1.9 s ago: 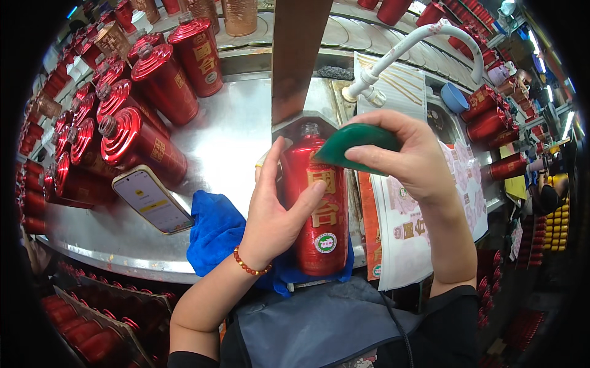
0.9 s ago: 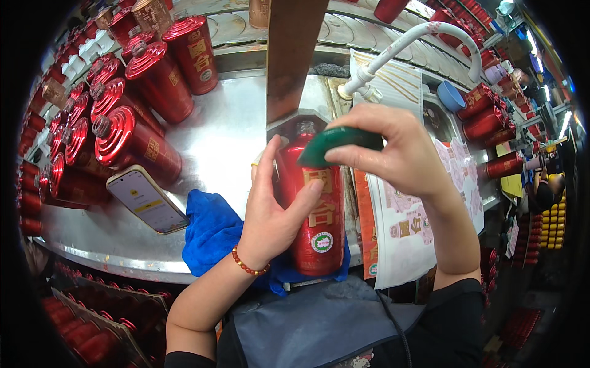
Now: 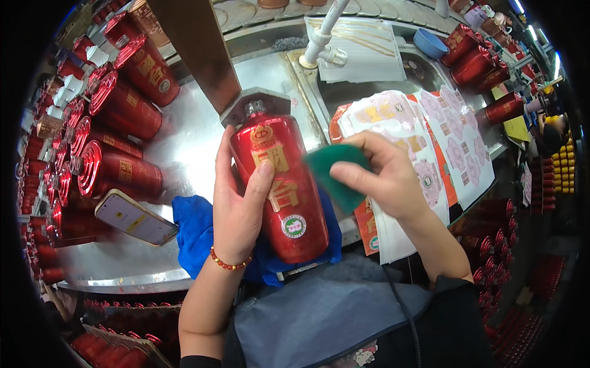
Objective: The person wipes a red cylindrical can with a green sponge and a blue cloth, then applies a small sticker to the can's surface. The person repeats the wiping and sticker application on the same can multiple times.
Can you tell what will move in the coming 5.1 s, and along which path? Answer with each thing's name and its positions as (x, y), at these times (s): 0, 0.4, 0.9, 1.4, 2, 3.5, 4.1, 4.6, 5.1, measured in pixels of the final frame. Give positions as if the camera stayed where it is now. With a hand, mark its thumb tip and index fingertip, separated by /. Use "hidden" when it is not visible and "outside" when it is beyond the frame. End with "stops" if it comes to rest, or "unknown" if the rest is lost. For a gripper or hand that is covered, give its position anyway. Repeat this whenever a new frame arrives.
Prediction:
red bottle with gold lettering: (279, 184) (279, 185) (285, 181) stops
green scraper pad: (338, 175) (353, 165) (339, 221) (349, 253) (322, 241) (321, 284) (330, 250) (343, 241) (341, 266)
left hand: (266, 162)/(235, 130) (305, 271)/(233, 175) (310, 237)/(256, 171) (309, 236)/(248, 174) (311, 238)/(253, 180) (308, 245)/(256, 182) (309, 242)/(253, 183) (304, 245)/(249, 184) (304, 247)/(255, 180)
right hand: (332, 174)/(330, 156) (346, 174)/(344, 157) (355, 238)/(337, 224) (356, 259)/(334, 251) (345, 244)/(314, 237) (343, 276)/(318, 282) (354, 254)/(325, 245) (357, 250)/(337, 236) (350, 272)/(336, 261)

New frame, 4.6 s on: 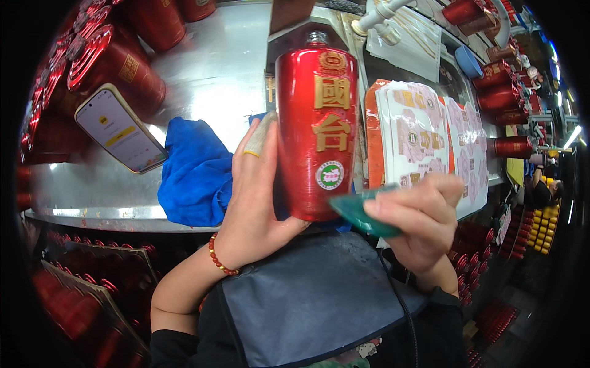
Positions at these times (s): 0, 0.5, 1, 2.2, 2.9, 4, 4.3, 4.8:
green scraper pad: (365, 211) (354, 238) (351, 164) (386, 67) (380, 44) (370, 124) (362, 124) (364, 130)
left hand: (308, 207)/(277, 120) (307, 210)/(282, 119) (329, 203)/(282, 102) (322, 152)/(269, 84) (328, 134)/(274, 75) (326, 212)/(278, 100) (327, 212)/(275, 99) (326, 211)/(273, 102)
right hand: (373, 225)/(366, 203) (358, 248)/(355, 231) (373, 193)/(354, 158) (381, 74)/(381, 53) (370, 54)/(371, 36) (377, 142)/(367, 118) (378, 135)/(373, 108) (387, 132)/(378, 106)

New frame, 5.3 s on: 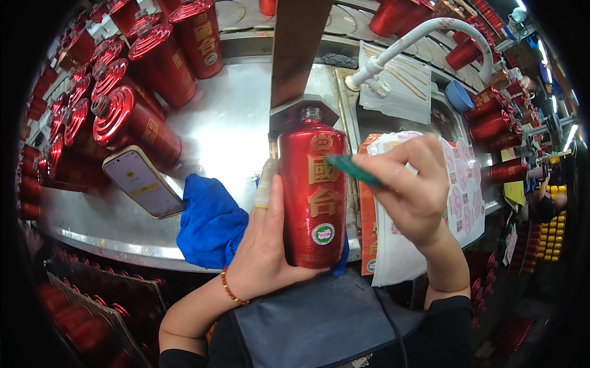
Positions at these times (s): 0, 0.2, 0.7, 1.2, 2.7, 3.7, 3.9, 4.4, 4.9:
green scraper pad: (353, 170) (331, 252) (372, 278) (436, 224) (338, 198) (353, 182) (342, 220) (340, 209) (322, 257)
crumpled blue cloth: (210, 224) (210, 224) (232, 233) (318, 180) (208, 235) stops
left hand: (321, 262)/(278, 172) (272, 274)/(240, 190) (237, 239)/(227, 219) (350, 223)/(359, 184) (329, 274)/(278, 163) (335, 269)/(282, 163) (330, 273)/(281, 167) (327, 274)/(280, 168) (329, 266)/(283, 164)
right hand: (370, 180)/(359, 159) (341, 266)/(323, 260) (375, 285)/(371, 272) (418, 227)/(432, 216) (362, 209)/(341, 180) (370, 191)/(351, 164) (355, 218)/(340, 199) (356, 225)/(342, 207) (336, 245)/(332, 231)

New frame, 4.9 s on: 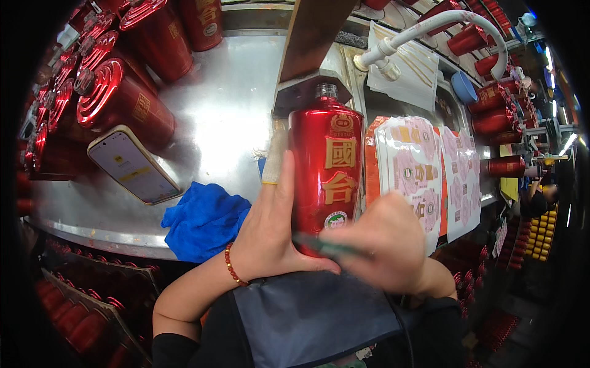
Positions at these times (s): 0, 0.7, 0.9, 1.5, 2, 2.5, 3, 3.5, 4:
green scraper pad: (330, 247) (405, 204) (355, 236) (333, 252) (323, 276) (379, 219) (368, 228) (394, 213) (359, 247)
crumpled blue cloth: (205, 222) (205, 222) (205, 222) (205, 222) (205, 222) (205, 222) (222, 226) (229, 222) (201, 217)
left hand: (332, 253)/(288, 145) (328, 237)/(286, 147) (332, 239)/(294, 153) (325, 227)/(296, 156) (327, 233)/(294, 154) (313, 242)/(283, 154) (256, 257)/(237, 198) (266, 241)/(226, 182) (314, 242)/(277, 155)
right hand: (344, 234)/(342, 220) (387, 209)/(390, 195) (365, 254)/(352, 238) (351, 255)/(330, 252) (349, 272)/(330, 259) (368, 214)/(372, 210) (363, 230)/(367, 215) (385, 215)/(394, 195) (354, 254)/(355, 236)

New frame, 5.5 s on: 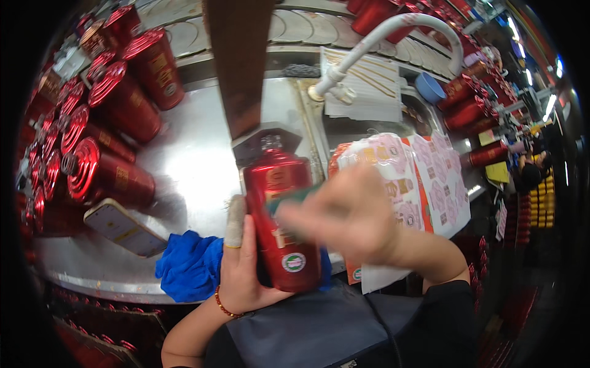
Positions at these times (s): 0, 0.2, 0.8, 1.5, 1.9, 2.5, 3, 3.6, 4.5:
red bottle with gold lettering: (282, 219) (278, 216) (267, 217) (265, 214) (279, 213) (284, 219) (284, 219) (279, 214) (267, 212)
green scraper pad: (293, 200) (294, 319) (456, 167) (435, 156) (438, 142) (414, 233) (413, 269) (468, 205) (446, 244)
translucent pink sticker: hidden hidden (415, 146) (408, 145) (412, 136) (360, 204) (355, 234) (434, 168) (428, 159)
left hand: (300, 279)/(246, 212) (295, 279)/(242, 211) (276, 274)/(239, 228) (270, 270)/(238, 230) (290, 272)/(283, 236) (302, 271)/(263, 217) (305, 273)/(246, 207) (277, 268)/(255, 216) (278, 264)/(229, 206)
right hand: (315, 221)/(296, 212) (313, 304)/(292, 297) (450, 138)/(443, 152) (419, 146)/(416, 133) (421, 125)/(421, 125) (394, 201)/(389, 194) (395, 245)/(385, 241) (463, 175)/(460, 169) (446, 225)/(447, 223)

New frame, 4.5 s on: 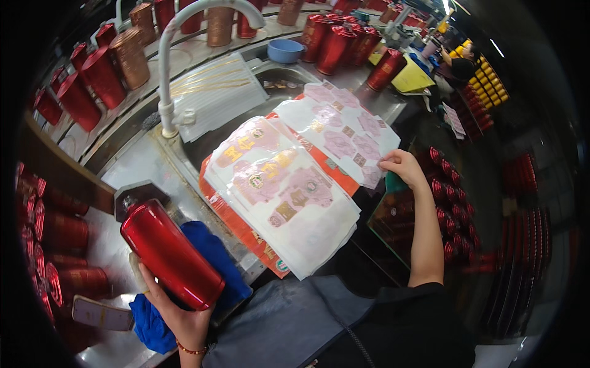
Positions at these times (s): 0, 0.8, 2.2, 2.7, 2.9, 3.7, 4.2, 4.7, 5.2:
red bottle with gold lettering: (170, 253) (180, 251) (182, 251) (181, 250) (181, 249) (175, 251) stops
green scraper pad: (395, 182) (206, 204) (189, 211) (194, 210) (204, 180) (185, 218) (173, 216) (155, 209) (176, 184)
left hand: (215, 289)/(141, 262) (227, 289)/(151, 256) (230, 289)/(151, 257) (231, 290)/(150, 258) (231, 290)/(150, 256) (239, 293)/(146, 248) (234, 285)/(147, 244) (232, 290)/(142, 248) (230, 291)/(140, 249)
right hand: (383, 164)/(384, 161) (159, 165)/(169, 191) (148, 152)/(154, 188) (149, 148)/(156, 187) (171, 133)/(177, 165) (180, 228)/(174, 214) (163, 220)/(166, 208) (143, 206)/(148, 198) (161, 182)/(164, 179)

